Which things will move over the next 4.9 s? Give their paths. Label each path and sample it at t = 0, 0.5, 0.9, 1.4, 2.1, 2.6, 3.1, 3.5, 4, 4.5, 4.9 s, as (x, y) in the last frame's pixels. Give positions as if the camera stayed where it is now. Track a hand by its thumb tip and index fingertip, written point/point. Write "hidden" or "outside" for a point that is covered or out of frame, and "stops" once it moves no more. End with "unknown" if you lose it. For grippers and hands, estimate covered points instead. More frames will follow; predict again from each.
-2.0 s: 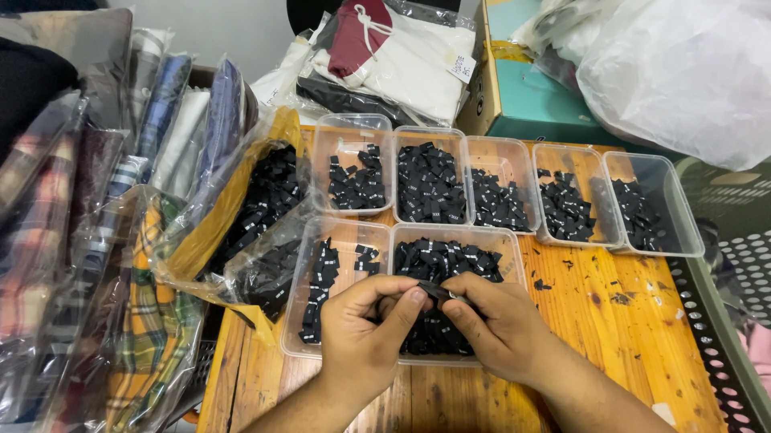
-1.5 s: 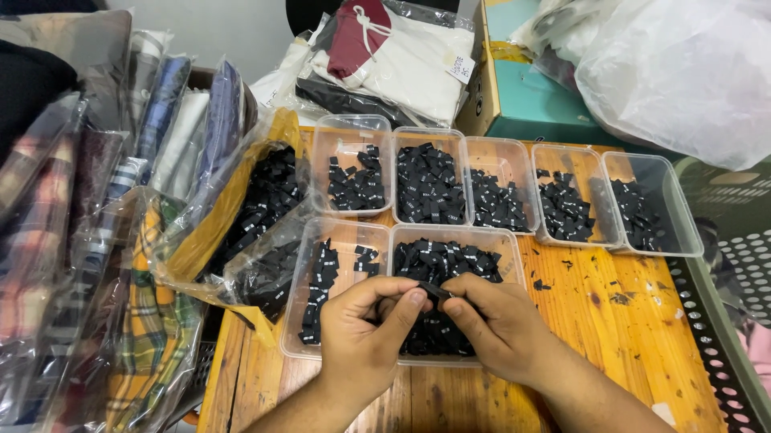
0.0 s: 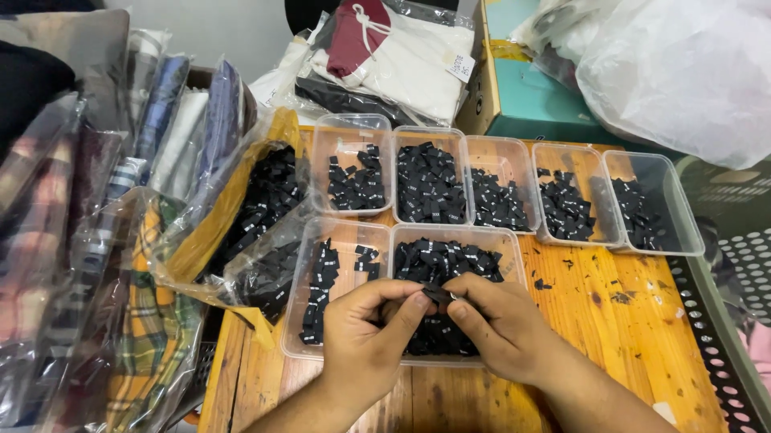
metal thread snips with black blades: (457, 300) (457, 300) (458, 298) (466, 298) (485, 286) (548, 208) (538, 216) (493, 286) (424, 316) (424, 314) (434, 311)
small black fabric label: (424, 291) (424, 291) (425, 290) (433, 290) (437, 296) (333, 246) (322, 255) hidden hidden hidden hidden
short strip of black fabric labels: hidden hidden hidden hidden hidden (363, 297) (364, 299) (362, 301) (382, 311) (396, 304) (400, 292)
left hand: (422, 297)/(425, 293) (423, 298)/(424, 294) (423, 299)/(426, 294) (428, 300)/(430, 296) (422, 292)/(434, 300) (327, 253)/(380, 251) (317, 259)/(389, 243) (317, 261)/(385, 233) (332, 279)/(407, 247) (342, 279)/(408, 255) (345, 278)/(402, 255)
right hand: (452, 305)/(437, 308) (452, 306)/(438, 309) (454, 303)/(437, 308) (458, 315)/(451, 310) (471, 291)/(469, 303) (541, 213)/(537, 219) (530, 219)/(526, 191) (464, 294)/(453, 271) (394, 334)/(401, 291) (408, 320)/(402, 312) (415, 315)/(410, 297)

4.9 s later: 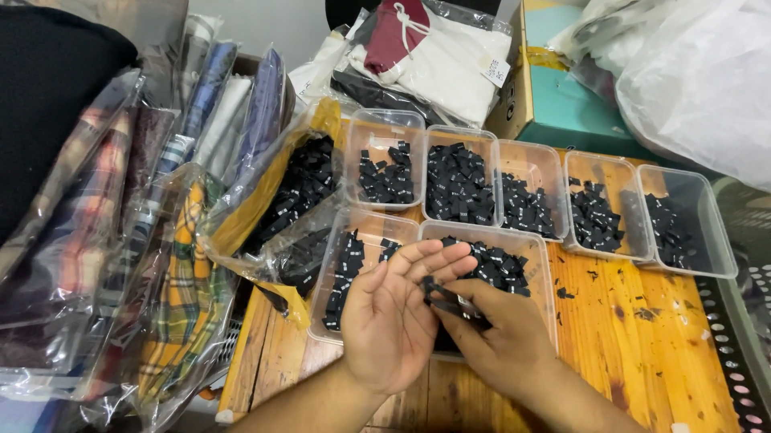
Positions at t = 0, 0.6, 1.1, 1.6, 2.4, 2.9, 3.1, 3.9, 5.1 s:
metal thread snips with black blades: (461, 308) (466, 308) (468, 312) (473, 319) (507, 224) (421, 174) (413, 193) (514, 195) (563, 258)
short strip of black fabric labels: (429, 286) (439, 287) (434, 295) (436, 299) (477, 217) hidden hidden hidden hidden
left hand: (382, 266)/(439, 248) (402, 278)/(445, 244) (437, 298)/(446, 251) (423, 321)/(448, 241) (493, 372)/(494, 360) (471, 375)/(504, 364) (468, 371)/(500, 356) (469, 317)/(480, 308) (429, 318)/(438, 326)
right hand: (442, 310)/(438, 292) (446, 309)/(440, 295) (448, 315)/(440, 301) (459, 331)/(447, 305) (483, 233)/(478, 232) (411, 185)/(418, 187) (403, 200)/(409, 203) (496, 200)/(522, 216) (548, 253)/(531, 249)

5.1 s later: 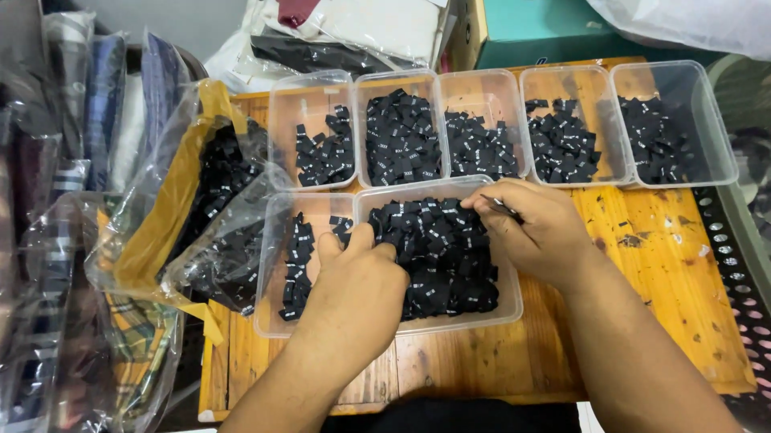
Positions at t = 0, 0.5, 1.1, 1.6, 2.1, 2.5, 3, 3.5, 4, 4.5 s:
metal thread snips with black blades: (501, 208) (498, 234) (489, 251) (487, 259) (468, 252) (462, 254) (459, 257) stops
small black fabric label: hidden (437, 263) (439, 269) (434, 266) (407, 240) (404, 247) (405, 250) stops
left hand: (372, 296)/(386, 301) (433, 273)/(437, 265) (441, 282)/(442, 250) (436, 279)/(437, 250) (399, 247)/(401, 235) (395, 248)/(403, 246) (397, 254)/(406, 254) stops
right hand: (481, 207)/(468, 203) (469, 242)/(458, 225) (447, 268)/(448, 276) (441, 271)/(438, 277) (456, 269)/(452, 236) (455, 270)/(451, 246) (452, 272)/(451, 248) stops

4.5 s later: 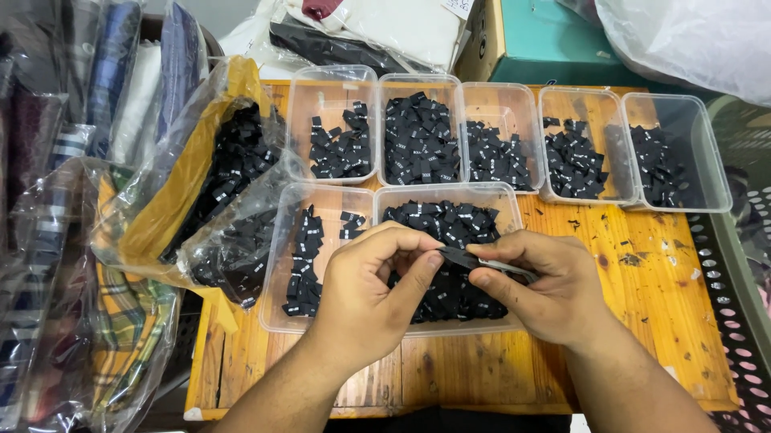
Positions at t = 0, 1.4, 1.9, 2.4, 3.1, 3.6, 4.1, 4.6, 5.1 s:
metal thread snips with black blades: (483, 262) (485, 262) (491, 259) (499, 253) (501, 263) (490, 250) (497, 241) (484, 245) (479, 257)
small black fabric label: (440, 249) (441, 249) (443, 248) (440, 252) (447, 253) (430, 239) stops
left hand: (437, 253)/(441, 254) (437, 255)/(442, 253) (437, 254)/(443, 246) (423, 249)/(445, 249) (440, 259)/(442, 250) (431, 254)/(432, 225) (423, 246)/(427, 238) (421, 244)/(422, 237) (423, 252)/(427, 245)
right hand: (476, 278)/(475, 253) (477, 277)/(475, 255) (484, 271)/(481, 251) (496, 271)/(492, 241) (488, 286)/(496, 243) (484, 271)/(483, 232) (492, 263)/(501, 229) (490, 263)/(478, 234) (483, 274)/(476, 246)

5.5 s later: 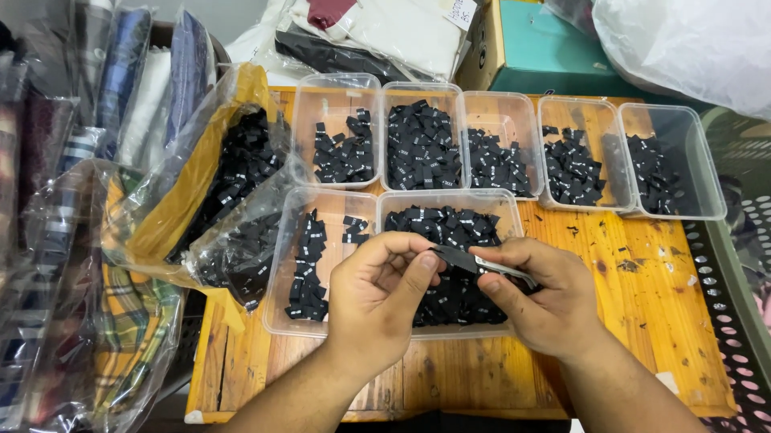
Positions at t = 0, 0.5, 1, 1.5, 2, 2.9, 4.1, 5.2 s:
left hand: (431, 258)/(435, 253) (431, 259)/(435, 254) (431, 260)/(435, 255) (431, 262)/(435, 257) (433, 262)/(438, 257) (440, 271)/(441, 266) (433, 266)/(437, 258) (430, 264)/(434, 257)

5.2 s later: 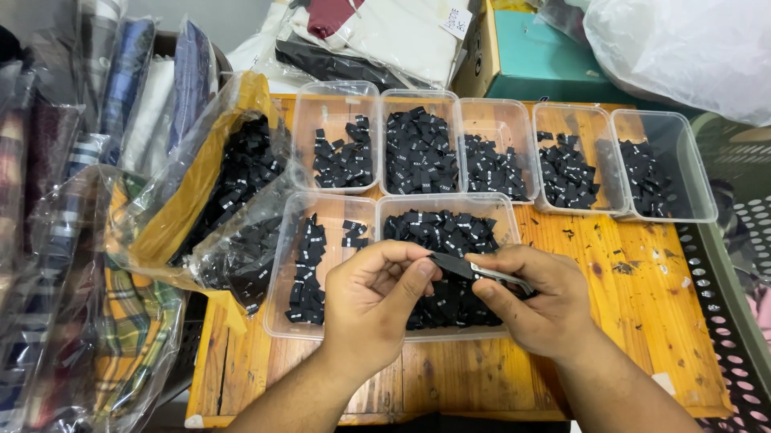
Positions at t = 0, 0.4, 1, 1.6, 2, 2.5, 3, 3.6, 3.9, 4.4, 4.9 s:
left hand: (429, 266)/(432, 259) (428, 265)/(432, 260) (430, 267)/(434, 260) (428, 268)/(432, 260) (428, 267)/(432, 263) (431, 271)/(432, 263) (432, 272)/(433, 267) (432, 272)/(435, 268) (433, 274)/(434, 269) (435, 275)/(437, 276) (426, 269)/(432, 256)

